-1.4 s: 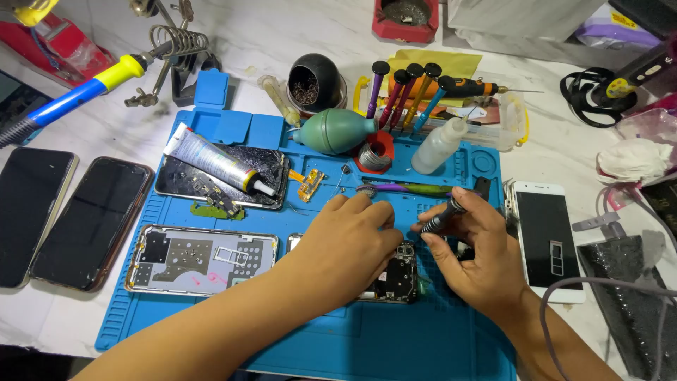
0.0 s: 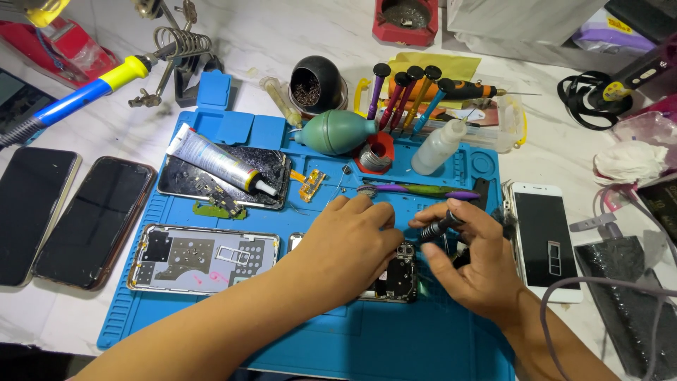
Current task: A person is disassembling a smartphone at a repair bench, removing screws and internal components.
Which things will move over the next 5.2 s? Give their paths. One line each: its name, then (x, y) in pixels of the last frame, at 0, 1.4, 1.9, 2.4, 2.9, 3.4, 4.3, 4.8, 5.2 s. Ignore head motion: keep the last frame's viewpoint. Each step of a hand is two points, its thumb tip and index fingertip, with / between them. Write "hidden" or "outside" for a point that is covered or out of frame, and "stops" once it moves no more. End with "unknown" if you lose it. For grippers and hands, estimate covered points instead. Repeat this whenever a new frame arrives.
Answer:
dark gray precision screwdriver: (440, 225) (460, 225) (463, 236) (448, 261) (456, 267) (442, 257) (422, 257) (429, 244) (433, 233)
opened smartphone with exposed battery: (354, 270) (356, 273) (356, 273) (356, 273) (365, 275) (356, 243) (349, 240) stops
left hand: (393, 249)/(387, 245) (384, 221)/(374, 226) (238, 256)/(231, 256) (271, 259)/(268, 260) (360, 309)/(393, 252) (350, 280)/(383, 217) (347, 282)/(370, 221) stops
right hand: (427, 247)/(450, 203) (442, 243)/(492, 200) (441, 254)/(492, 208) (424, 280)/(466, 237) (428, 286)/(472, 250) (418, 283)/(451, 238) (402, 280)/(432, 236) (409, 272)/(448, 220) (409, 264)/(448, 202)

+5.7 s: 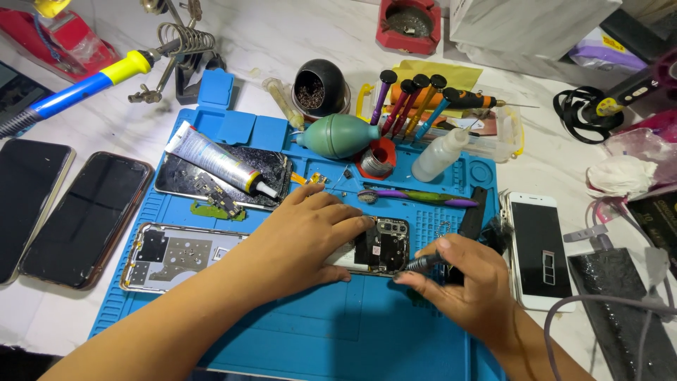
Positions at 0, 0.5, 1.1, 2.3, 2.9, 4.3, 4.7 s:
dark gray precision screwdriver: (425, 264) (412, 286) hidden (415, 287) (419, 262) stops
left hand: (345, 286)/(369, 227) (343, 289)/(378, 223) (343, 290)/(377, 229) (333, 273)/(356, 231) (325, 273)/(350, 238) (349, 257)/(348, 246) (352, 260)/(368, 251)
right hand: (404, 284)/(439, 239) (408, 287)/(410, 275) (412, 288)/(411, 259) (424, 286)/(413, 261) (401, 285)/(430, 236) (413, 277)/(430, 229) (412, 274)/(431, 229)

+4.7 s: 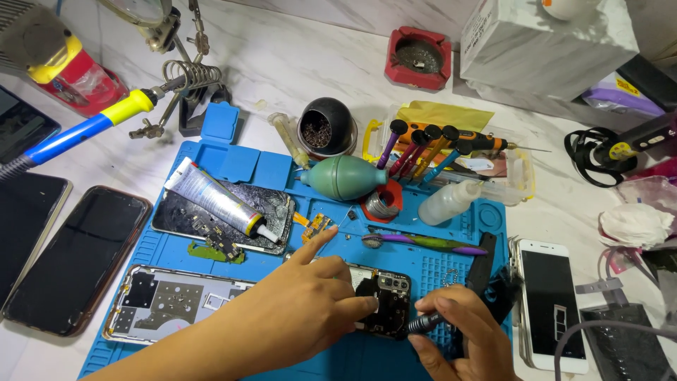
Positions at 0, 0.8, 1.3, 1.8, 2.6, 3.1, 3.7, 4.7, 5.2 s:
dark gray precision screwdriver: (425, 323) (420, 322) (422, 321) (419, 325) (431, 319) (423, 321) (434, 324) (425, 348) (413, 339)
left hand: (354, 318)/(370, 309) (348, 315)/(402, 285) (355, 313)/(410, 290) (341, 306)/(407, 283) (344, 302)/(404, 282) (360, 312)/(389, 309) (366, 322)/(389, 317) (375, 313)/(367, 316) (371, 310)/(370, 311)
right hand: (417, 335)/(439, 292) (408, 336)/(434, 289) (408, 333)/(435, 291) (405, 345)/(431, 296) (422, 329)/(451, 285) (411, 335)/(437, 293) (422, 335)/(463, 299) (405, 361)/(464, 331) (400, 351)/(435, 324)

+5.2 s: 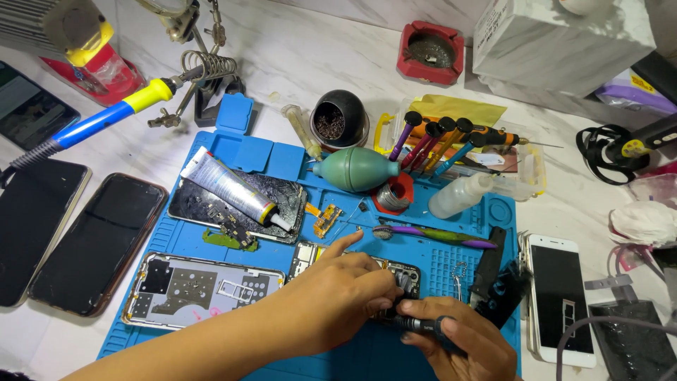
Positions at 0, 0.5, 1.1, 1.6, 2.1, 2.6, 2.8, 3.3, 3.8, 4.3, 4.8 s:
dark gray precision screwdriver: (425, 327) (417, 326) (417, 329) (420, 327) (415, 324) (417, 324) (414, 329) (413, 322) (420, 318) (414, 325) (412, 322)
left hand: (383, 299)/(382, 300) (384, 302)/(384, 306) (382, 307)/(381, 314) (376, 306)/(371, 318) (379, 311)/(377, 315) (379, 309)/(372, 318) (382, 309)/(371, 318) (379, 309)/(371, 319) (378, 309)/(371, 321) (381, 317)/(378, 317) (381, 316)/(380, 319)
right hand: (411, 339)/(448, 311) (405, 337)/(431, 321) (411, 338)/(436, 317) (405, 339)/(442, 315) (412, 348)/(436, 316) (415, 336)/(439, 312) (412, 341)/(433, 318) (406, 348)/(437, 315) (419, 329)/(450, 293) (401, 339)/(433, 313) (411, 346)/(432, 314)

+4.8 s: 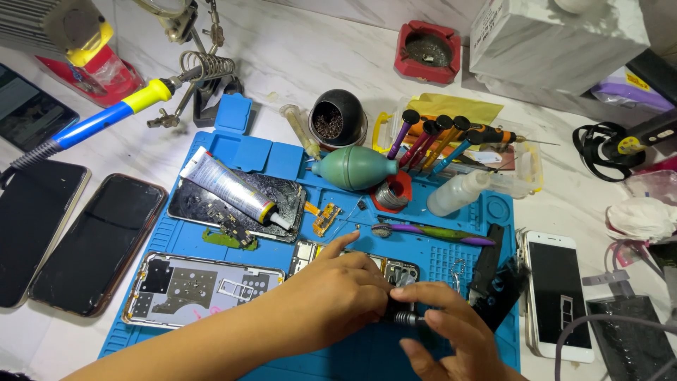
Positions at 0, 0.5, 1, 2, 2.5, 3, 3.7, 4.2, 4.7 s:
right hand: (409, 342)/(430, 309) (413, 333)/(429, 312) (396, 345)/(425, 313) (417, 320)/(447, 278) (415, 322)/(442, 283) (413, 326)/(437, 284) (417, 328)/(430, 288) stops

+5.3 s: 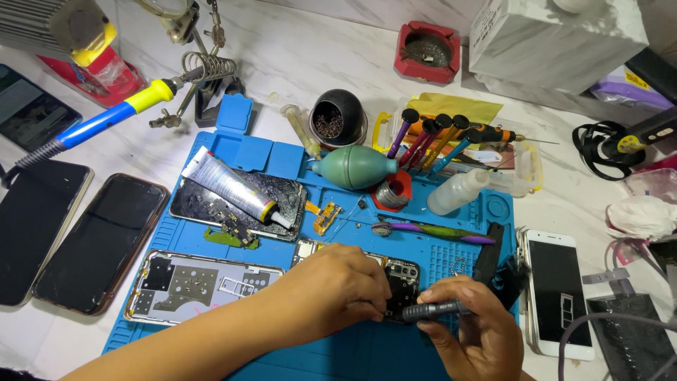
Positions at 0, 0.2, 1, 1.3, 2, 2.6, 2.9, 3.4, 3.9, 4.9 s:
dark gray precision screwdriver: (432, 310) (432, 313) (453, 314) (455, 311) (466, 313) (458, 317) (442, 314) (433, 308) (463, 299) (476, 252)
left hand: (383, 313)/(382, 317) (381, 319)/(379, 320) (293, 278)/(284, 290) (221, 266)/(234, 281) (298, 269)/(305, 279) (373, 323)/(363, 329) (377, 354)/(403, 309) outside/(382, 376) outside (360, 319)/(357, 324)
right hand: (428, 324)/(463, 284) (427, 326)/(465, 284) (452, 325)/(483, 279) (448, 331)/(479, 281) (453, 319)/(472, 282) (443, 320)/(452, 307) (431, 320)/(436, 308) (431, 317)/(426, 301) (463, 299)/(459, 294) (487, 243)/(498, 233)

